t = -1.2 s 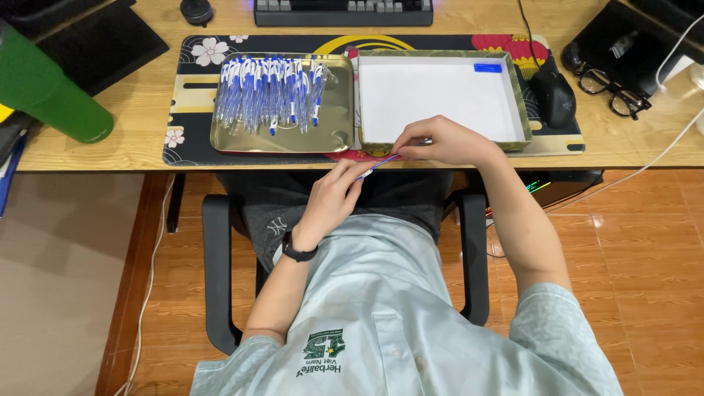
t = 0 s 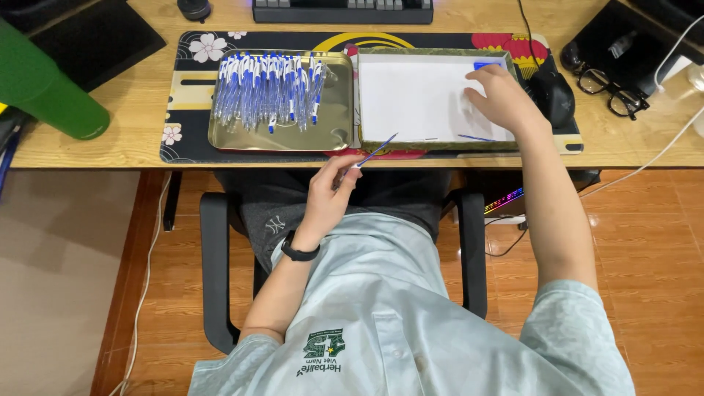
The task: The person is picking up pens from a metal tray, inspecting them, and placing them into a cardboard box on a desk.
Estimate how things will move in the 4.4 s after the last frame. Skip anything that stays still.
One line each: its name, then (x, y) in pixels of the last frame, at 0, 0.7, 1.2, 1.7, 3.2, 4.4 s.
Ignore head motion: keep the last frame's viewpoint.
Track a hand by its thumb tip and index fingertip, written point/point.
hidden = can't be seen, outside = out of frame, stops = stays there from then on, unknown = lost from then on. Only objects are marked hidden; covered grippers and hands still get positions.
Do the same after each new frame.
clear pen barrel with white and blue clip: (349, 172) (347, 172) (348, 175) (344, 157) (354, 181) (355, 183)
blue pen grip tip: (487, 69) (487, 69) (487, 68) (487, 67) (398, 174) (373, 175)
left hand: (355, 170)/(361, 158) (352, 166)/(361, 152) (359, 171)/(364, 158) (348, 152)/(353, 131) (364, 178)/(369, 163) (366, 180)/(370, 171)
right hand: (468, 91)/(469, 77) (477, 101)/(477, 92) (480, 92)/(478, 78) (496, 76)/(487, 76) (396, 178)/(394, 172) (384, 169)/(382, 170)

